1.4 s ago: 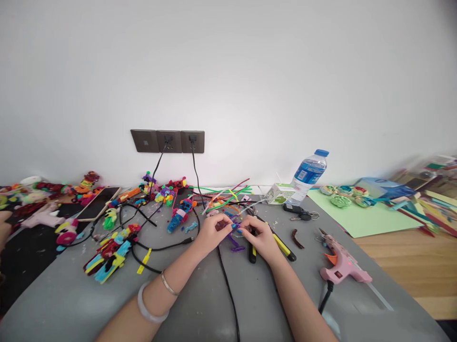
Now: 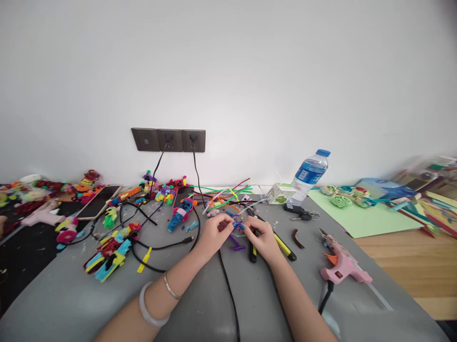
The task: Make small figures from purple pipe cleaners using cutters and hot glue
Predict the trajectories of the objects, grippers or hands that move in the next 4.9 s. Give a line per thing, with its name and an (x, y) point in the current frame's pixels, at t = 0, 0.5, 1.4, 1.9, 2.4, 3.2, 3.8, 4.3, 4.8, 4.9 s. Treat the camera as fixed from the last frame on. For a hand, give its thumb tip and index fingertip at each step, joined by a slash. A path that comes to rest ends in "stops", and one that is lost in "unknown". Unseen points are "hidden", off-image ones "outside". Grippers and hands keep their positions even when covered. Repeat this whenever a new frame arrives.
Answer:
purple pipe cleaner figure with a pale stem: (235, 227) (235, 228) (229, 231) (225, 233) stops
pink hot glue gun with orange trigger: (344, 263) (344, 263) (344, 263) (344, 263) (343, 261) (333, 243) (279, 245) (273, 244) stops
left hand: (233, 224)/(235, 226) (235, 225)/(236, 227) (233, 221)/(232, 219) stops
right hand: (241, 224)/(244, 235) (240, 225)/(244, 236) (249, 219)/(242, 234) (261, 215)/(255, 229) (341, 278)/(336, 269) (330, 263)/(341, 257) (272, 256)/(271, 274) (264, 254)/(262, 266) stops

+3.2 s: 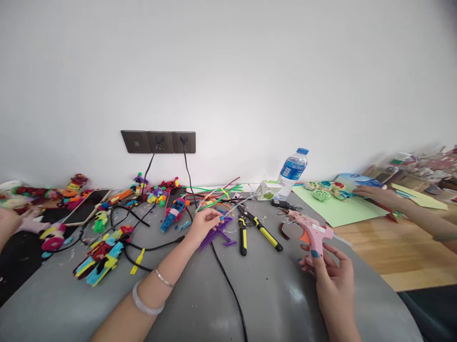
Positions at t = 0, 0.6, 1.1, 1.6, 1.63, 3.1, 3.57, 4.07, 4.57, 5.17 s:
pink hot glue gun with orange trigger: (313, 232) (266, 236) (260, 236) (260, 236) (260, 236) (258, 236) (333, 252) (336, 249) (332, 252) (334, 255)
right hand: (310, 250)/(321, 245) (260, 248)/(261, 265) (254, 247)/(252, 259) (251, 247)/(252, 259) (251, 247)/(253, 260) (248, 249)/(255, 263) (319, 250)/(316, 256) (336, 241)/(323, 245) (326, 256)/(333, 256) (253, 248)/(259, 222)

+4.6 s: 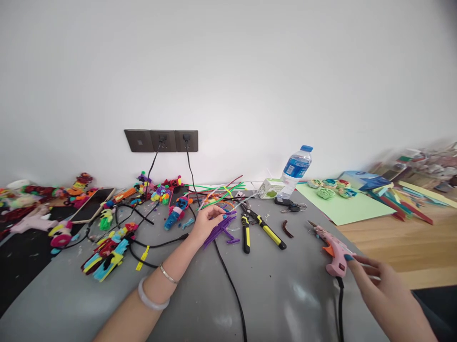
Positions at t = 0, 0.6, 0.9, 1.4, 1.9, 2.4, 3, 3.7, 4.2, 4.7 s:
yellow and black cutting pliers: (254, 224) (255, 225) (289, 234) (294, 248) (256, 255) (256, 257) stops
right hand: (331, 254)/(337, 254) (256, 246)/(262, 220) (299, 254)/(294, 233) (300, 271)/(274, 254) (257, 270)/(250, 265) (254, 272)/(250, 268) (252, 273)/(250, 270) (252, 276)/(245, 262) (253, 275)/(248, 267) (256, 274)/(248, 265)

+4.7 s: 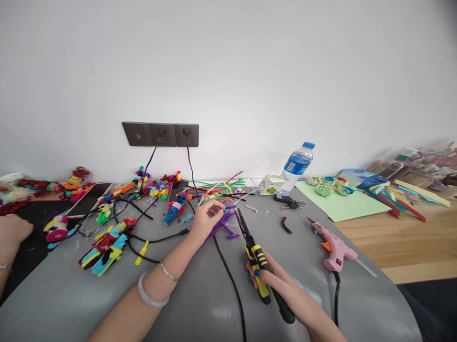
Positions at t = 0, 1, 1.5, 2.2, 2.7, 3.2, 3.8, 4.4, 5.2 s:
yellow and black cutting pliers: (256, 255) (255, 254) (255, 254) (255, 255) (254, 255) (254, 255) (257, 255) (268, 241) (271, 243)
left hand: (222, 211)/(225, 210) (225, 215)/(229, 216) (225, 213)/(230, 216) (226, 216)/(229, 216) (225, 215)/(229, 215) (226, 215)/(229, 214) (224, 208)/(228, 207) (225, 210)/(229, 214) (227, 222)/(231, 224)
right hand: (255, 269)/(247, 260) (252, 268)/(247, 262) (253, 271)/(248, 263) (251, 271)/(245, 259) (252, 272)/(246, 262) (253, 274)/(245, 260) (254, 272)/(248, 255) (264, 255)/(260, 246) (262, 251)/(262, 247)

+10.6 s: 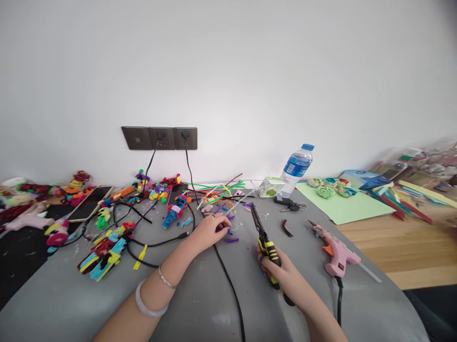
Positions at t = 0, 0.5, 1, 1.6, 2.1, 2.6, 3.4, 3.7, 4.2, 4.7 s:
left hand: (225, 230)/(231, 229) (225, 230)/(231, 229) (225, 232)/(233, 231) (228, 231)/(237, 231) (230, 234)/(237, 235) (228, 232)/(239, 231) (226, 229)/(234, 232) (225, 227)/(229, 223) (226, 223)/(230, 221) (222, 214)/(224, 211)

